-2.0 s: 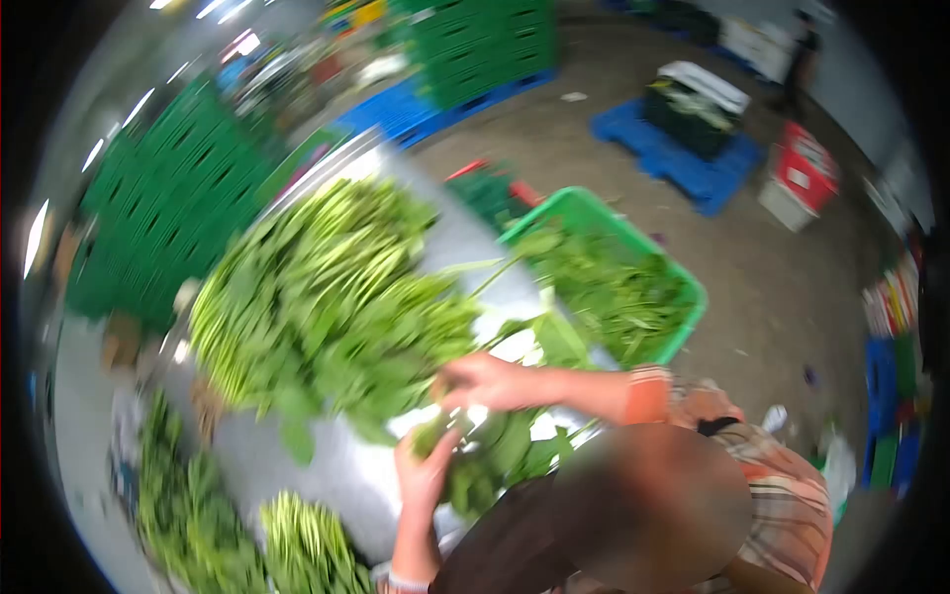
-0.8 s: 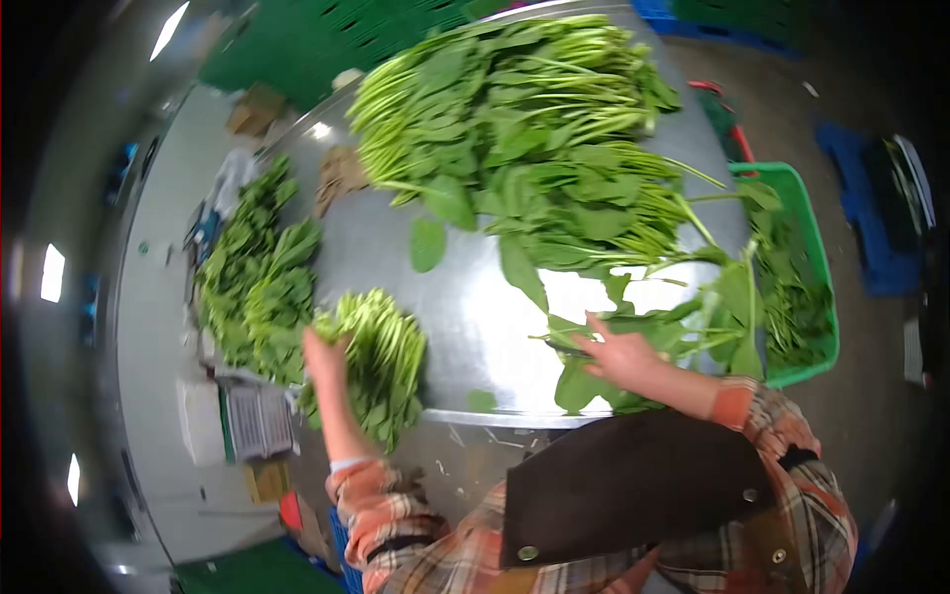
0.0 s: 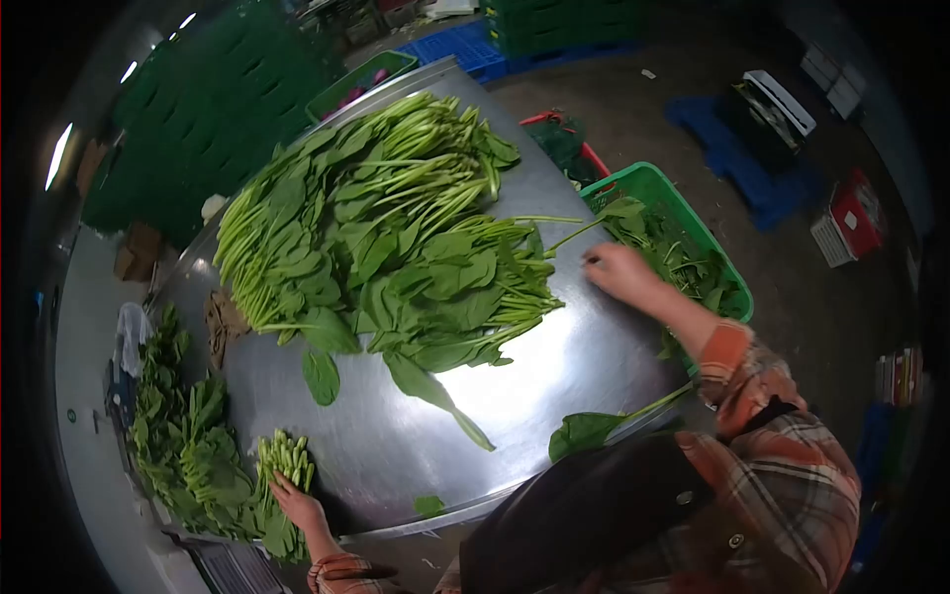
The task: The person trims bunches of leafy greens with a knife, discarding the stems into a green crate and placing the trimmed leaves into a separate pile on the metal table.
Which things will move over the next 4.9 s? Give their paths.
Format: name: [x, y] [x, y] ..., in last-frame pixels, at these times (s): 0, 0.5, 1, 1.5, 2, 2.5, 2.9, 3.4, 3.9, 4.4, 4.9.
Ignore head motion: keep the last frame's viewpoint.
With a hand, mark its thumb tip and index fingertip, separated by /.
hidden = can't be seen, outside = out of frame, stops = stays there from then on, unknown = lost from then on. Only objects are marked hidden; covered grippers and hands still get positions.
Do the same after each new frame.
curved knife: [523, 374] [538, 331] [517, 366] [513, 365] [510, 363] [506, 362] [504, 340] [501, 318] [517, 382] [519, 364] [521, 344]
left hand: [299, 498]/[274, 469] [449, 430]/[429, 414] [520, 394]/[521, 396] [522, 427]/[508, 395] [444, 400]/[434, 388] [512, 388]/[502, 374] [502, 413]/[484, 415] [480, 365]/[508, 354] [525, 407]/[542, 406] [517, 422]/[535, 433] [510, 402]/[498, 393]
right hand: [590, 269]/[586, 258] [548, 347]/[540, 333] [541, 380]/[525, 371] [547, 355]/[546, 341] [563, 298]/[559, 287] [531, 392]/[533, 388] [495, 243]/[495, 216] [520, 357]/[499, 334] [554, 400]/[534, 386] [501, 274]/[502, 262] [524, 383]/[511, 366]

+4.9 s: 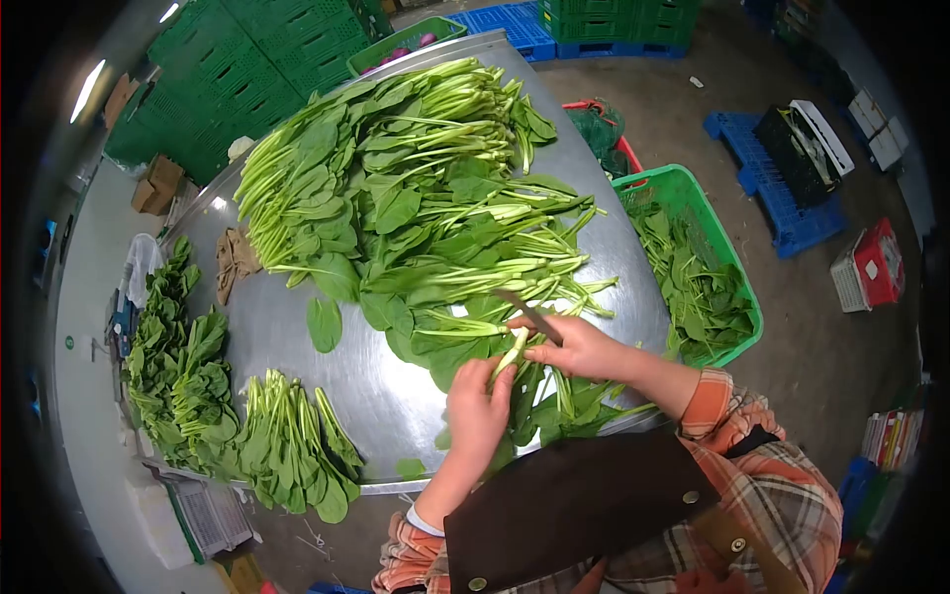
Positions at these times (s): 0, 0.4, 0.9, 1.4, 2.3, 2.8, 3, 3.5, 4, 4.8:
curved knife: [531, 316] [521, 362] [530, 334] [545, 287] [552, 280] [556, 275] [527, 311] hidden hidden hidden
bunch of trimmed greens: [502, 379] [476, 410] [435, 415] [513, 394] [448, 406] [496, 388] [493, 376] [436, 404] [366, 466] [431, 409]
left hand: [510, 373]/[500, 362] [481, 391]/[476, 384] [438, 390]/[439, 384] [525, 375]/[513, 351] [435, 388]/[424, 363] [515, 369]/[501, 354] [516, 362]/[502, 356] [425, 389]/[418, 363] [330, 473]/[356, 438] [452, 385]/[441, 368]
right hand: [528, 356]/[518, 337] [533, 379]/[532, 374] [527, 291]/[527, 279] [540, 351]/[531, 334] [552, 270]/[552, 258] [547, 347]/[539, 322] [534, 339]/[518, 315] [575, 255]/[576, 246] [564, 321]/[583, 305] [527, 305]/[527, 290]

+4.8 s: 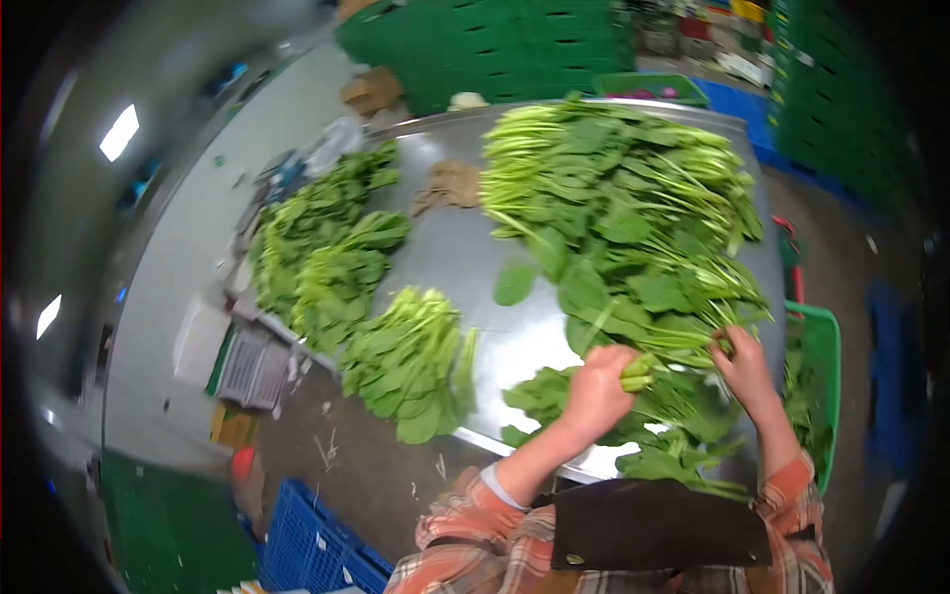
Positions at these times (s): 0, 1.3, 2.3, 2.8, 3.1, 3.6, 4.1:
curved knife: hidden [755, 341] [737, 340] [705, 354] [726, 349] [736, 347] [745, 346]
bunch of trimmed greens: [609, 386] [614, 409] [655, 397] [655, 394] [657, 396] [571, 374] [585, 393]
left hand: [636, 376]/[638, 358] [636, 412]/[636, 388] [693, 378]/[690, 369] [682, 374]/[676, 364] [681, 385]/[678, 368] [550, 361]/[548, 321] [607, 377]/[604, 361]
right hand: [710, 349]/[715, 339] [748, 361]/[754, 351] [717, 377]/[709, 349] [706, 376]/[703, 358] [708, 386]/[709, 379] [674, 362]/[676, 358] [725, 354]/[723, 366]

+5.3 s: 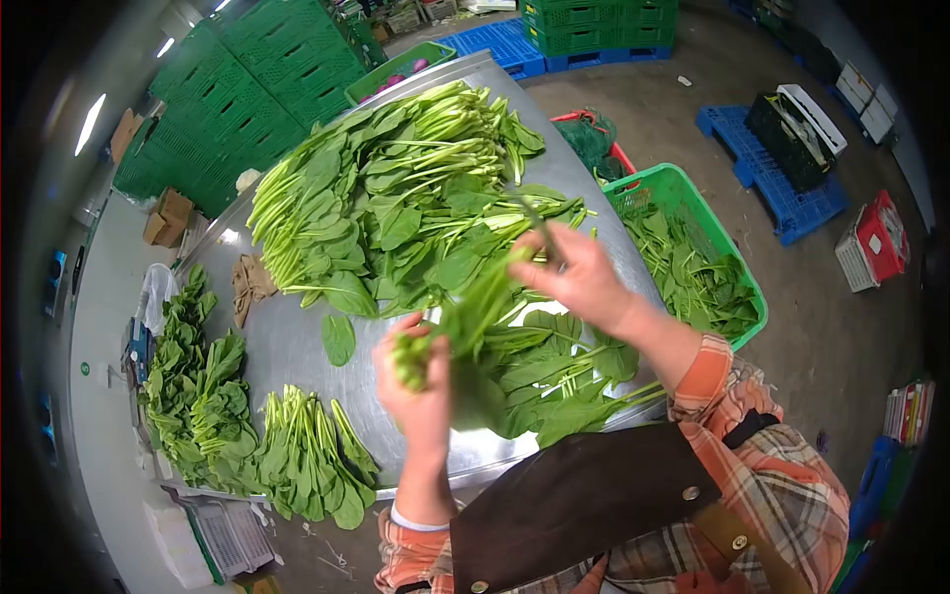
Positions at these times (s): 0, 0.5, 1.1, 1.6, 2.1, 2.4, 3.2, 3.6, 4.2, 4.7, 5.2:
curved knife: [540, 230] [543, 311] [543, 363] [624, 240] [568, 280] [525, 310] [511, 334] [512, 288] [513, 223] [502, 309] [517, 305]
bunch of trimmed greens: [433, 374] [344, 454] [277, 499] [313, 450] hidden hidden hidden hidden hidden hidden hidden
bunch of trimmed greens: hidden hidden hidden hidden hidden [453, 329] [498, 378] [440, 396] [439, 407] [475, 381] [488, 397]
left hand: [443, 340]/[423, 325] [273, 456]/[263, 437] [239, 464]/[225, 468] [345, 448]/[299, 429] [402, 390]/[397, 380] [498, 357]/[496, 341] [498, 362]/[495, 360] [433, 366]/[425, 362] [447, 360]/[447, 357] [494, 347]/[487, 342] [495, 360]/[502, 358]
right hand: [514, 273]/[521, 257] [455, 348]/[452, 339] [561, 369]/[546, 352] [632, 241]/[631, 230] [520, 245]/[518, 238] [525, 316]/[530, 314] [536, 347]/[524, 340] [534, 331]/[532, 310] [515, 230]/[517, 224] [521, 322]/[499, 308] [508, 340]/[492, 328]

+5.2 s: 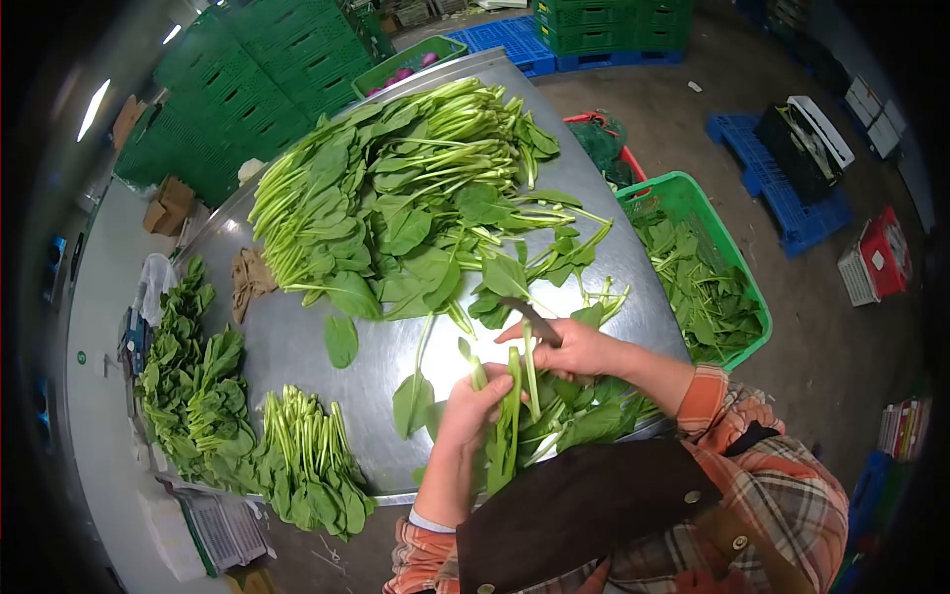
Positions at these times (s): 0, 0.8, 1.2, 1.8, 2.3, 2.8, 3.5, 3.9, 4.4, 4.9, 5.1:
curved knife: [534, 321] [521, 285] [516, 269] [521, 331] [546, 328] [569, 325] [519, 330] [576, 321] [562, 334] [589, 325] [561, 297]
bunch of trimmed greens: [500, 413] [418, 422] [453, 406] [477, 400] [392, 453] [454, 426] [486, 399] [438, 396] [476, 410] [484, 422] [517, 409]
left hand: [509, 376]/[515, 374] [401, 393]/[391, 387] [455, 369]/[448, 349] [478, 366]/[471, 356] [334, 422]/[320, 407] [463, 390]/[456, 384] [509, 362]/[500, 357] [419, 374]/[405, 360] [488, 385]/[480, 384] [492, 396]/[484, 391] [544, 385]/[542, 369]
right hand: [525, 357]/[507, 343] [522, 315]/[525, 312] [519, 283]/[515, 269] [534, 341]/[520, 334] [521, 462]/[491, 443] [577, 334]/[577, 324] [534, 348]/[519, 331] [587, 338]/[581, 324] [586, 344]/[583, 335] [587, 339]/[587, 330] [569, 332]/[564, 310]

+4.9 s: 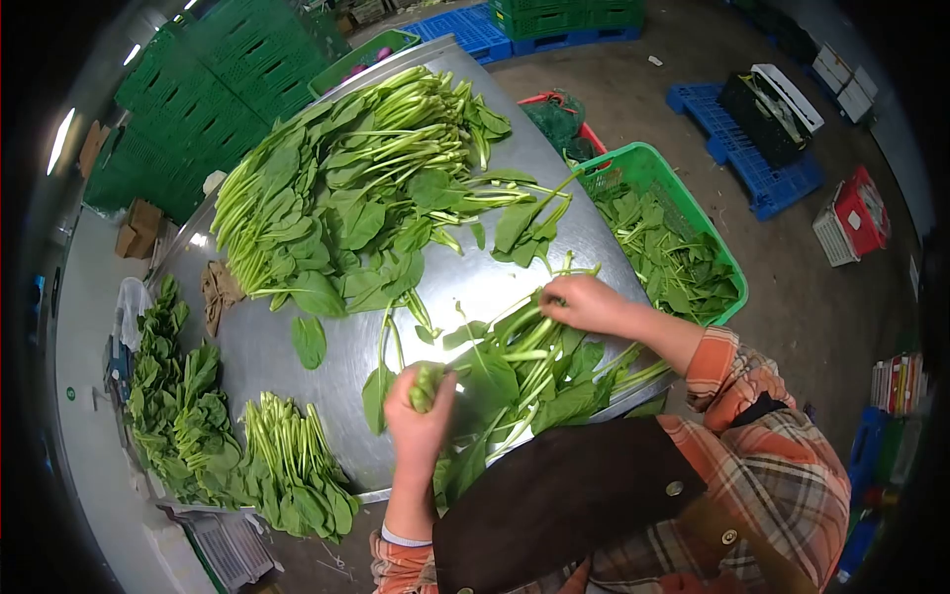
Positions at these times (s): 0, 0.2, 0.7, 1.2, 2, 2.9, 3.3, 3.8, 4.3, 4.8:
curved knife: [549, 300] [510, 272] [499, 325] [577, 270] [562, 267] [527, 299] [520, 271] [523, 263] hidden hidden
bunch of trimmed greens: [445, 407] [474, 390] [468, 377] [391, 402] [450, 386] [445, 371] [410, 415] [419, 397] [309, 448] [317, 457]
left hand: [451, 379]/[442, 375] [501, 364]/[495, 347] [491, 354]/[479, 343] [391, 379]/[371, 364] [468, 359]/[468, 348] [450, 339]/[442, 337] [413, 393]/[401, 385] [435, 365]/[425, 360] [272, 415]/[271, 415] [282, 432]/[281, 432]
right hand: [548, 314]/[548, 305] [522, 307]/[515, 285] [507, 340]/[485, 325] [588, 286]/[588, 270] [554, 315]/[553, 302] [505, 339]/[509, 335] [536, 289]/[528, 280] [531, 282]/[530, 277] [473, 436]/[444, 425] [590, 212]/[598, 187]

